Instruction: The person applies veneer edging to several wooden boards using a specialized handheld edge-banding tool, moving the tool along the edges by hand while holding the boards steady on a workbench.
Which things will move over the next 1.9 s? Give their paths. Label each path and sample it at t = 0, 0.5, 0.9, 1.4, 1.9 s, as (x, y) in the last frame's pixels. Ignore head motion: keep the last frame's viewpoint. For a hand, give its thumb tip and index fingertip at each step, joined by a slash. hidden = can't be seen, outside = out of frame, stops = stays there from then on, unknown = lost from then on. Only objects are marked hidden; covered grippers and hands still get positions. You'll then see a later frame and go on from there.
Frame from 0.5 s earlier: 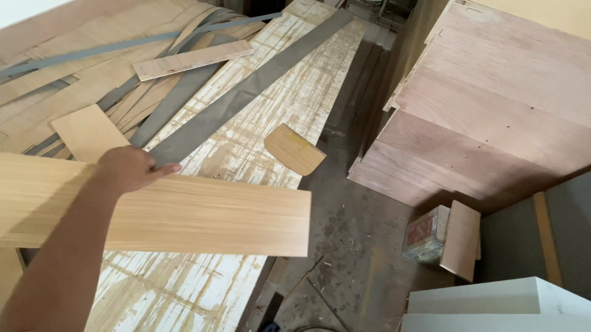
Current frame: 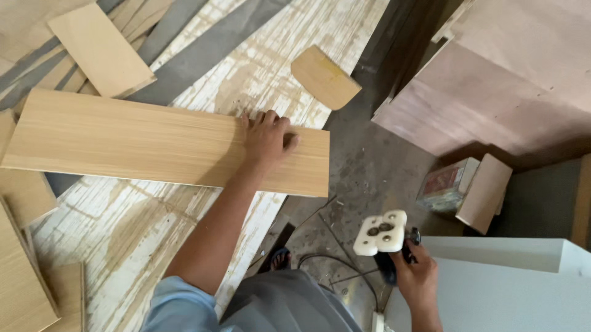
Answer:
long oak veneered board: (171, 145) (176, 164) (181, 161) (182, 162) (171, 162)
handheld edge trimmer with white base: (386, 242) (330, 268) (330, 268) (322, 252) (334, 203)
left hand: (301, 142)/(288, 135) (304, 160)/(291, 159) (304, 160)/(290, 162) stops
right hand: (394, 254)/(399, 255) (330, 278)/(336, 264) (334, 274)/(335, 266) (328, 253)/(325, 246) (337, 206)/(343, 201)

